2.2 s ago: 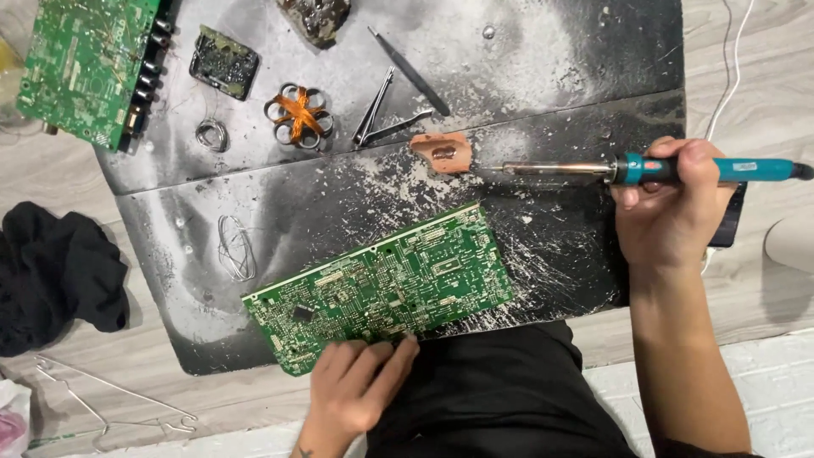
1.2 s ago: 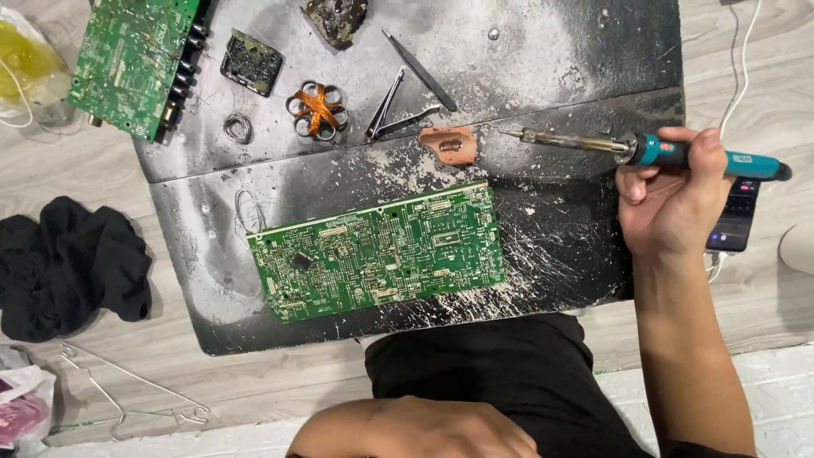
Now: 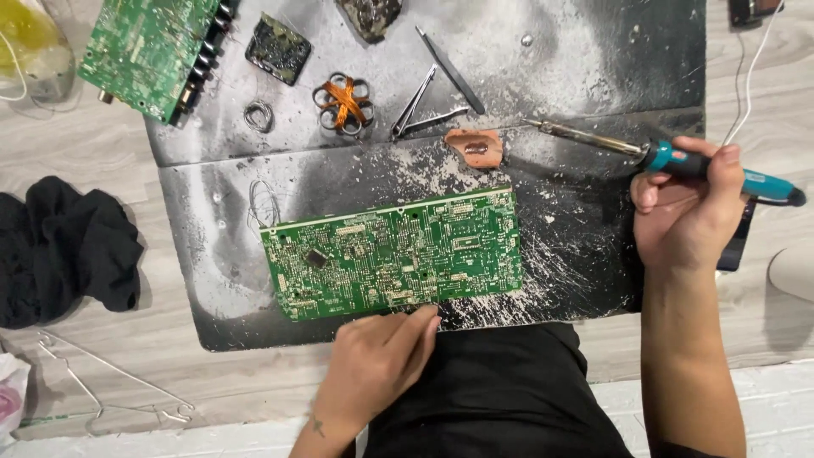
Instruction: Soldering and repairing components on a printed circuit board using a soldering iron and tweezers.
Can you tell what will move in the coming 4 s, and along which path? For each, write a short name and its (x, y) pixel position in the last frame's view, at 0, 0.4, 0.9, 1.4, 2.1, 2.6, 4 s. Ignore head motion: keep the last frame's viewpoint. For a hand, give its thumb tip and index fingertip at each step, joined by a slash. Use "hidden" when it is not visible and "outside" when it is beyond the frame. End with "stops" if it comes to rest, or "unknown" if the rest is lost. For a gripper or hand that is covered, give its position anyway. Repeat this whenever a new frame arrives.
teal-handled soldering iron: (660, 156) (619, 160) (583, 144) (576, 143) stops
left hand: (429, 318)/(429, 312) (424, 323)/(426, 315) (414, 327)/(417, 319) (411, 326)/(414, 323) (437, 343)/(435, 334) (418, 297)/(408, 272) (420, 265)/(429, 237)
right hand: (734, 152)/(687, 145) (674, 154)/(667, 148) (671, 134)/(632, 124) (653, 157)/(622, 168) (441, 318)/(441, 263) (458, 278)/(443, 248) (543, 284)/(531, 257)

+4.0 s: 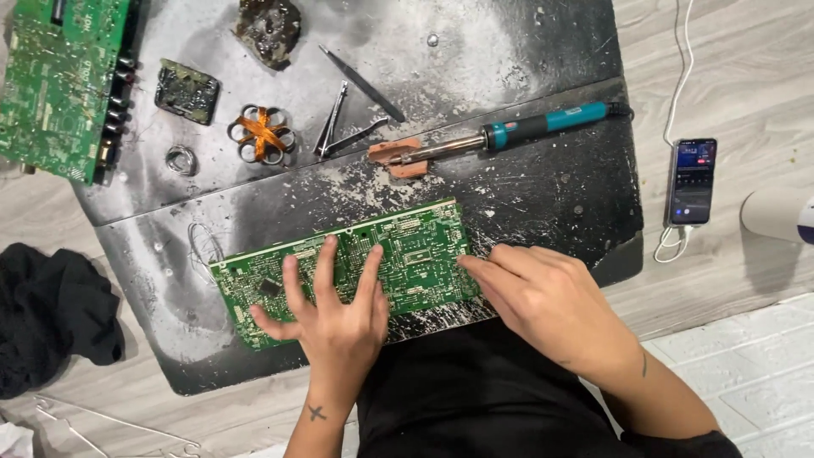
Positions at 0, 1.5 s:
left hand: (372, 278)/(375, 250) (410, 296)/(409, 260)
right hand: (482, 285)/(464, 260) (698, 223)/(710, 177)

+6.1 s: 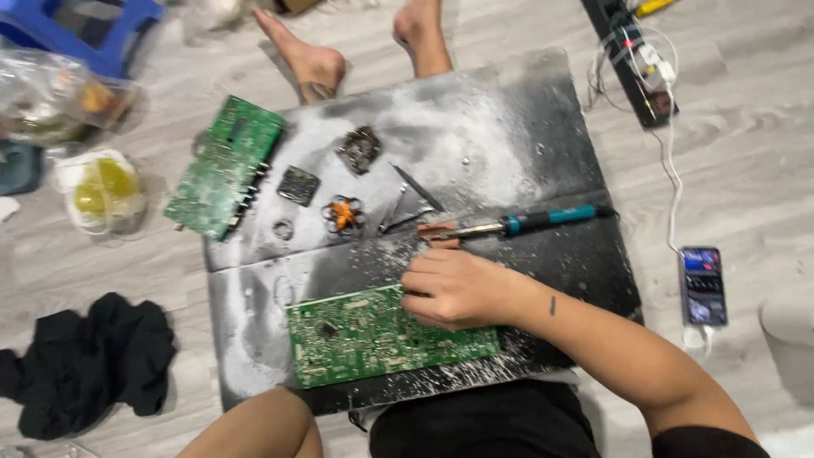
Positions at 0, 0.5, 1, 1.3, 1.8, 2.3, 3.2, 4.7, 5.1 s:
right hand: (405, 306)/(415, 299) (403, 284)/(405, 285) (414, 278)/(412, 281) (418, 276)/(420, 276) (419, 275)/(420, 274) (429, 277)/(422, 275) (430, 298)/(430, 292) (429, 322)/(422, 310) (436, 294)/(430, 283)

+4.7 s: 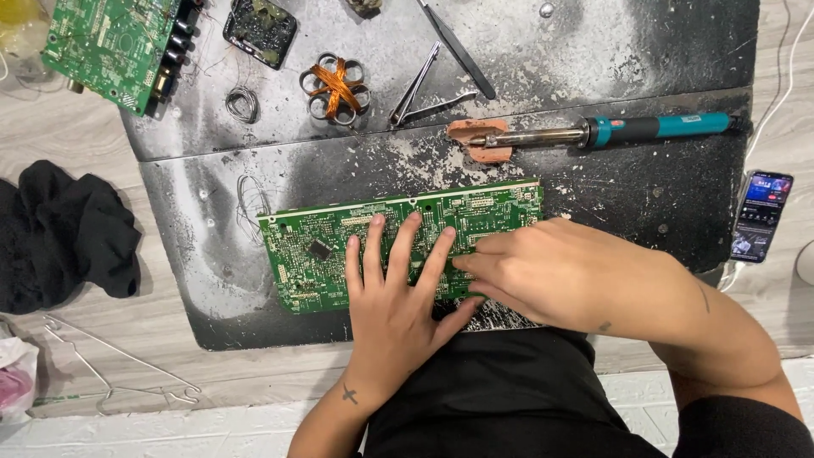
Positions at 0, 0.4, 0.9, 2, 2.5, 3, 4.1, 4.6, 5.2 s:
left hand: (483, 297)/(451, 230) (484, 296)/(453, 230) (487, 296)/(454, 228) outside/(519, 456) outside outside (476, 305)/(477, 260) stops
right hand: (487, 286)/(474, 267) (507, 256)/(495, 235) (559, 288)/(514, 252) (521, 300)/(505, 280) (516, 288)/(504, 280) (513, 289)/(505, 288) (521, 285)/(512, 284) (531, 278)/(516, 285) (562, 251)/(536, 264)

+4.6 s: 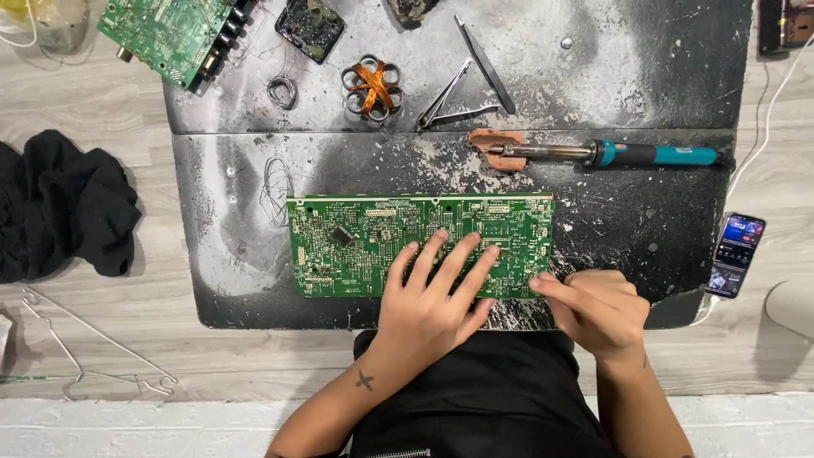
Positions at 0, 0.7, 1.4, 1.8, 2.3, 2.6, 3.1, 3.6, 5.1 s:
teal-handled soldering iron: (608, 154) (608, 154) (608, 154) (608, 154) (608, 154) (608, 154) (615, 153) (675, 157) (655, 169)
left hand: (491, 291)/(499, 243) (491, 291)/(498, 248) (480, 304)/(490, 261) (468, 308)/(477, 262) (469, 297)/(485, 257) (476, 293)/(487, 256) (491, 298)/(493, 255) (492, 311)/(494, 266) (454, 313)/(452, 288)
right hand: (542, 271)/(529, 275) (571, 249)/(548, 257) (586, 242)/(571, 241) (624, 233)/(634, 201) (642, 181)/(675, 134) (644, 172)/(666, 130) (645, 170)/(662, 136) (703, 176)/(716, 141) (674, 163)/(716, 119)

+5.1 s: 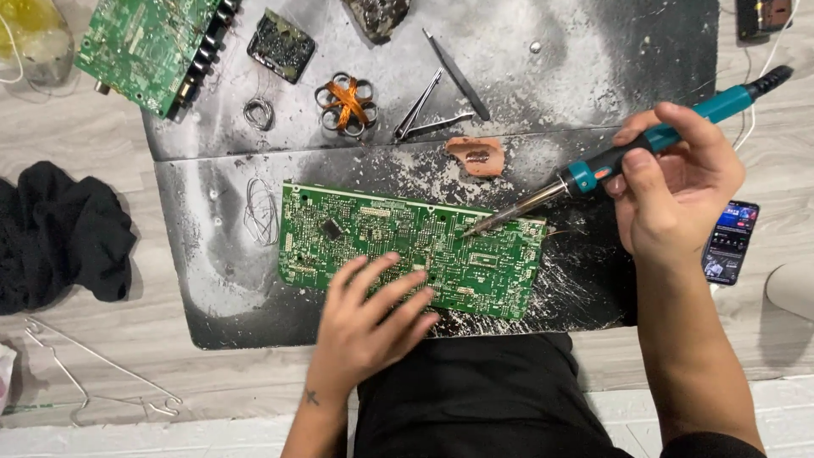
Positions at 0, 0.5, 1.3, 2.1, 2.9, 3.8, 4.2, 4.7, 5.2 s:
teal-handled soldering iron: (613, 162) (594, 161) (591, 159) (590, 159) (590, 163) (600, 167) (601, 170) (600, 172) (601, 179)
left hand: (437, 315)/(433, 291) (355, 286)/(335, 247) (364, 287)/(345, 248) (366, 286)/(348, 248) (368, 288)/(348, 248) (375, 292)/(352, 253) stops
right hand: (631, 154)/(663, 110) (609, 157)/(632, 120) (615, 149)/(638, 115) (609, 152)/(632, 121) (610, 155)/(629, 129) (619, 161)/(645, 142) (619, 163)/(643, 144) (620, 167)/(647, 151) (622, 180)/(650, 163)

